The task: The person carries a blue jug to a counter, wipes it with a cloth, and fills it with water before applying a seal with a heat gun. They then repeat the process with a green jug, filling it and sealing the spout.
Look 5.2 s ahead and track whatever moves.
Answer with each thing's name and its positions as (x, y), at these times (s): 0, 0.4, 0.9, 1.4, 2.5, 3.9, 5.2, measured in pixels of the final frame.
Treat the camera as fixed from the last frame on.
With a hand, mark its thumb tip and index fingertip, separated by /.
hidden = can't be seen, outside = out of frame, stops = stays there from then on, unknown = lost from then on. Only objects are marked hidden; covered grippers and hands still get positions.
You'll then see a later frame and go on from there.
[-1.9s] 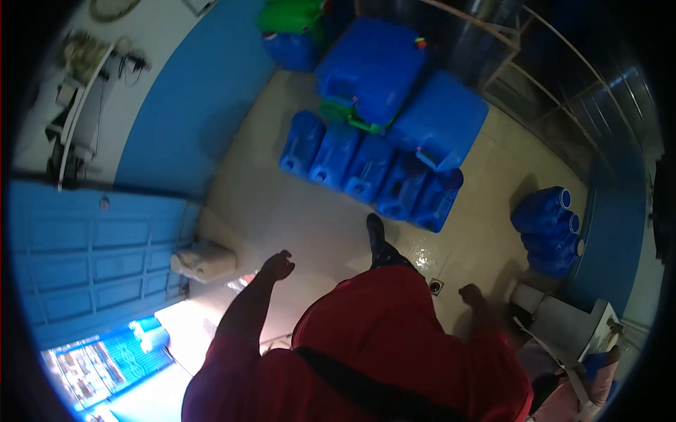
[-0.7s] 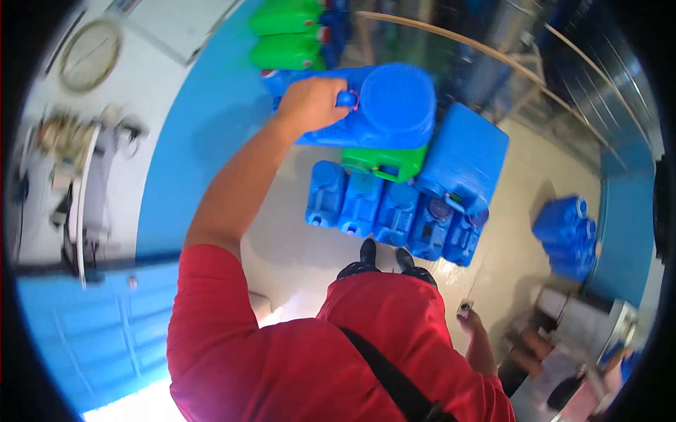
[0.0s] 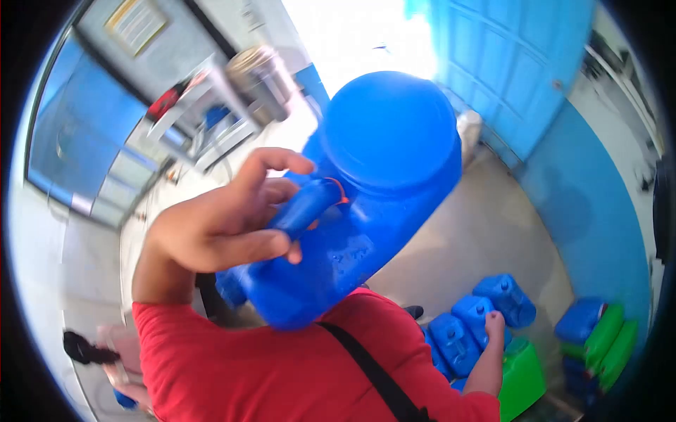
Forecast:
blue plastic jug with red tap: (343, 222) (131, 213) (147, 191) (143, 182) stops
round blue jug lid: (389, 129) (108, 170) (121, 164) (121, 165) (119, 158) stops
red and black heat gun: (169, 101) (169, 101) (169, 101) (169, 101) (169, 101) (162, 104) (168, 125)
blue shrink seal: hidden hidden hidden hidden (161, 163) (117, 186) (118, 177)
left hand: (287, 246)/(311, 165) (85, 220)/(95, 192) (116, 173)/(117, 168) (130, 187)/(118, 182) (159, 163)/(158, 160) (112, 188)/(112, 189) (117, 187)/(114, 166)
right hand: (486, 312)/(490, 313) (336, 173)/(340, 166) (224, 129)/(225, 129) (232, 119)/(237, 118) (162, 164)/(163, 158) (157, 112)/(170, 106) (168, 136)/(173, 133)

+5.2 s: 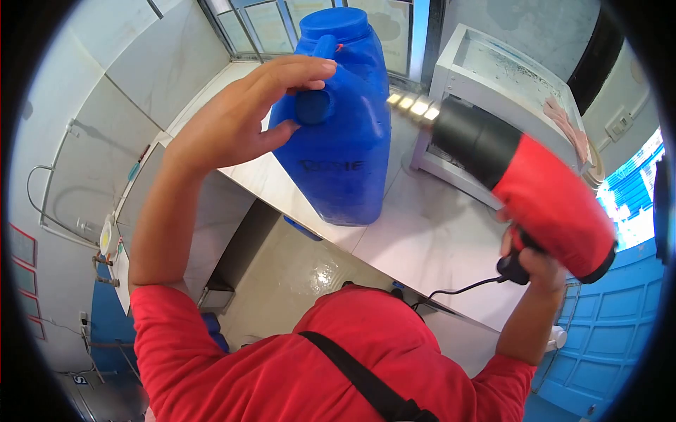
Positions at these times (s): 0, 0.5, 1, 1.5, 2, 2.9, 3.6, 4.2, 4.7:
blue plastic jug with red tap: (338, 132) (338, 132) (338, 132) (338, 132) (338, 132) (276, 132) (288, 124) (277, 61) (297, 112)
round blue jug lid: (334, 21) (334, 21) (334, 21) (334, 21) (334, 21) (255, 91) (400, 146) (443, 194) (417, 181)
red and black heat gun: (528, 190) (491, 189) (485, 190) (528, 154) (563, 75) (534, 84) stops
blue shrink seal: (313, 107) (310, 108) (305, 107) hidden hidden hidden (353, 205) (355, 122) hidden
left hand: (288, 121)/(331, 73) (283, 122)/(327, 73) (243, 133)/(258, 66) (344, 149)/(350, 47) (357, 87)/(318, 37) (242, 47)/(254, 50) (386, 191)/(391, 171) (356, 133)/(359, 110) (276, 22)/(280, 31)
right hand: (525, 257)/(514, 210) (491, 267)/(475, 214) (488, 261)/(470, 210) (542, 216)/(518, 165) (563, 100)/(560, 96) (317, 175)/(334, 131) (422, 147)/(407, 148) (427, 212)/(464, 169) (420, 180)/(417, 170)

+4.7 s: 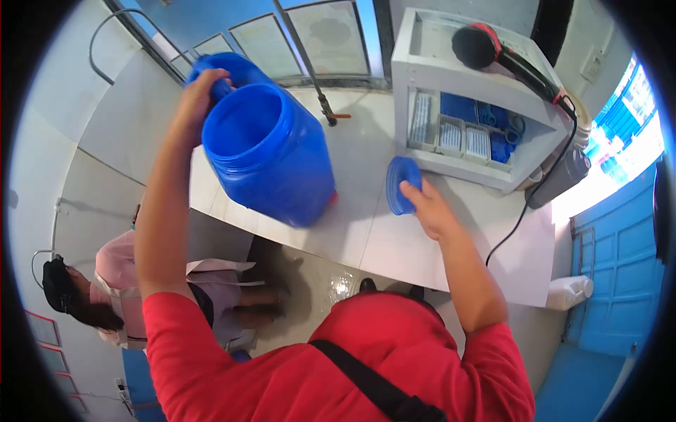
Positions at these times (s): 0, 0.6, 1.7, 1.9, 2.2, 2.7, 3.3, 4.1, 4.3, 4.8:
blue plastic jug with red tap: (269, 148) (272, 143) (270, 127) stops
round blue jug lid: (402, 185) (362, 127) (411, 221) stops
white printed shrink seal: hidden hidden hidden hidden hidden hidden hidden (414, 178) (404, 188) (390, 187)
left hand: (223, 69)/(230, 76) (266, 205)/(236, 172) (326, 179)/(337, 193) (316, 200)/(314, 204) (271, 171)/(235, 160) (275, 170)/(246, 157) (364, 205)/(353, 180) (400, 183)/(386, 152) (402, 190)/(398, 168) (377, 190)/(372, 184)
right hand: (404, 183)/(400, 172) (351, 125)/(362, 117) (428, 194)/(433, 169) (402, 185)/(403, 159) (331, 178)/(337, 139) (362, 172)/(357, 152) (448, 138)/(452, 128) (427, 185)/(431, 177) (418, 191)/(419, 184) (401, 188)/(405, 179)

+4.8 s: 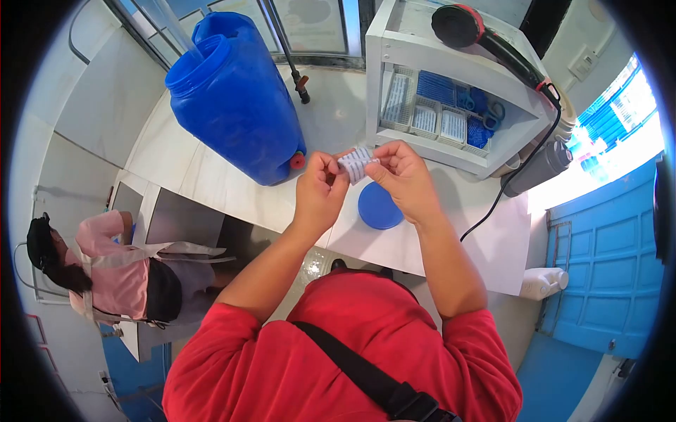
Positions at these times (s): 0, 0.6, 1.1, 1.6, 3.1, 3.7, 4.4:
red and black heat gun: (478, 35) (478, 35) (467, 17) (535, 41) (368, 140) (383, 141) (483, 78)
white printed shrink seal: (357, 164) (296, 176) (294, 165) (295, 160) (298, 156) stops
left hand: (344, 167)/(338, 161) (291, 176)/(291, 175) (286, 164)/(287, 164) (288, 161)/(287, 164) (308, 164)/(290, 152) (307, 167)/(289, 159) (164, 92)/(166, 89)
right hand: (368, 166)/(373, 157) (465, 47)/(485, 31) (472, 35)/(487, 40) (541, 72)/(499, 39) (375, 166)/(371, 159) (389, 168)/(379, 161) (487, 132)/(468, 95)

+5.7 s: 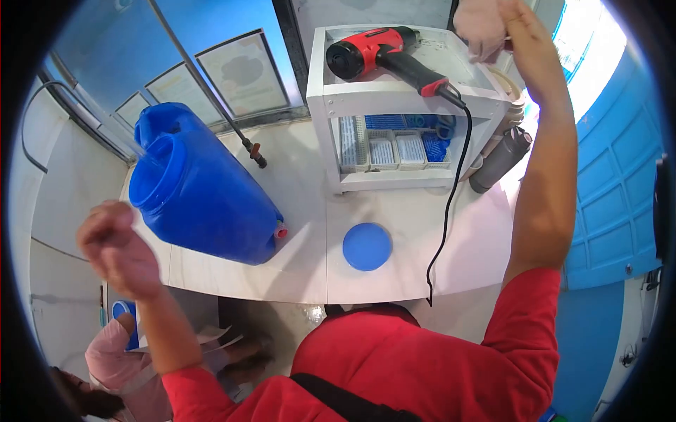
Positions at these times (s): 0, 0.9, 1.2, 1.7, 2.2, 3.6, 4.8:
round blue jug lid: (367, 246) (365, 243) (327, 234) (329, 232) (344, 208) (377, 223) (377, 223)
pink cloth: (481, 26) (381, 214) (336, 230) (345, 192) (313, 229) (320, 230) (344, 242)
left hand: (109, 244)/(104, 209) (374, 266)/(356, 209) (301, 225)/(336, 209) (281, 215)/(330, 196) (278, 211)/(326, 179) (299, 219)/(299, 214) (308, 235)/(318, 234)
right hand: (492, 17)/(489, 21) (378, 234)/(390, 211) (358, 247)/(342, 229) (354, 239)/(331, 230) (332, 270)/(303, 263) (329, 234)/(335, 224) (356, 216)/(355, 224)

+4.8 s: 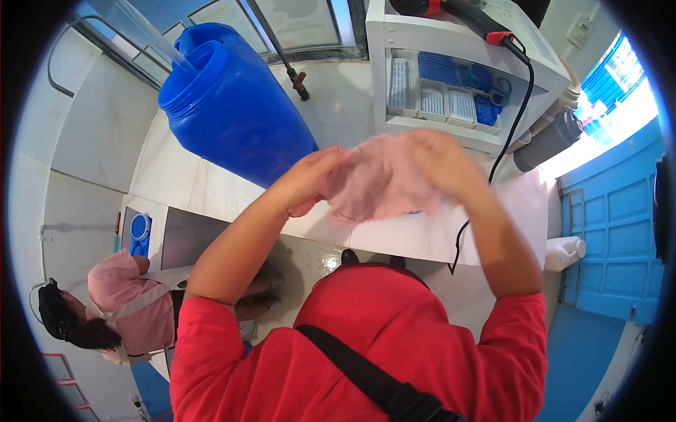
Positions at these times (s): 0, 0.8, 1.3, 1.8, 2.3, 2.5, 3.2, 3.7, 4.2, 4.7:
blue plastic jug with red tap: (235, 111) (232, 114) (238, 119) (235, 120) (233, 117) (235, 120) (241, 116) (241, 114) (240, 114) (242, 82)
pink cloth: (382, 179) (261, 94) (286, 86) (276, 73) (221, 26) (219, 28) (210, 36) (225, 35) (237, 53) (200, 120)
left hand: (348, 159)/(358, 162) (136, 85)/(157, 71) (151, 78)/(182, 69) (149, 78)/(180, 70) (147, 82)/(178, 73) (146, 81)/(175, 73) (150, 80)/(175, 69) (149, 82)/(175, 70) (150, 83)/(176, 70) (133, 83)/(177, 71)
right hand: (405, 147)/(401, 157) (261, 94)/(266, 65) (282, 71)/(272, 88) (271, 63)/(264, 74) (227, 22)/(219, 16) (237, 30)/(231, 39) (222, 26)/(212, 32) (225, 37)/(218, 39) (238, 57)/(223, 42) (198, 159)/(178, 145)

